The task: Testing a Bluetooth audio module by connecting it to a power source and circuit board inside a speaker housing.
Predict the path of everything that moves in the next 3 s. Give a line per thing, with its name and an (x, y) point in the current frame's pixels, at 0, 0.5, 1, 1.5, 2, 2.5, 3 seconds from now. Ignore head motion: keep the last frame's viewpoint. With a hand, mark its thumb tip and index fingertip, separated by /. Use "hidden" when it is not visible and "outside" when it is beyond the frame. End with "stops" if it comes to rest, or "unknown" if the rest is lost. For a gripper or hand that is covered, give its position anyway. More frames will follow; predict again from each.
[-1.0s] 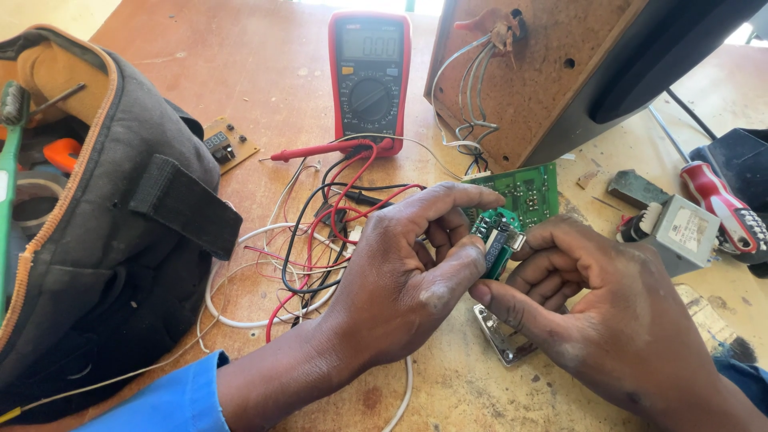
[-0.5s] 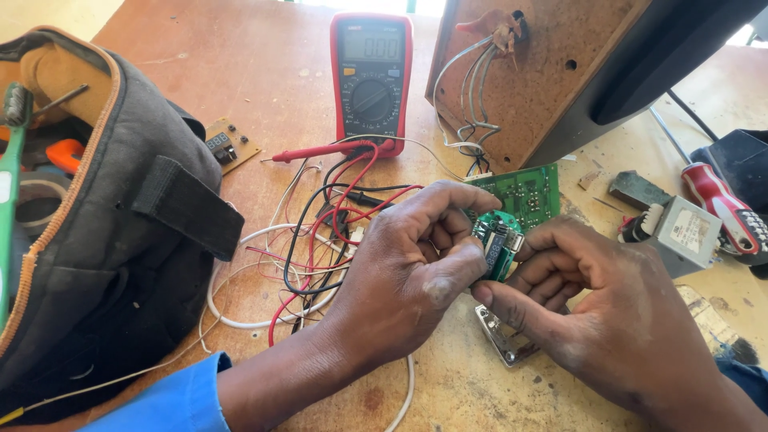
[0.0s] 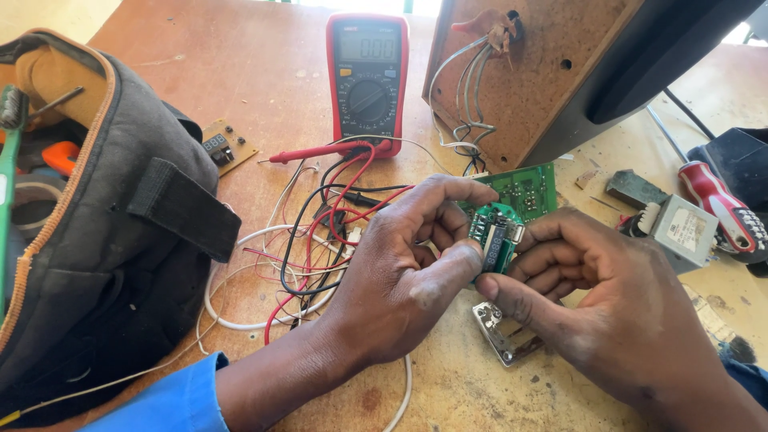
left hand: (472, 250)/(496, 207) (502, 273)/(508, 198) (502, 269)/(511, 195) (494, 270)/(505, 193) (481, 263)/(503, 198) (478, 265)/(500, 200) (496, 276)/(496, 207)
right hand: (481, 296)/(509, 264) (493, 286)/(518, 253) (495, 284)/(525, 249) (494, 285)/(524, 252) (491, 288)/(521, 257) stops

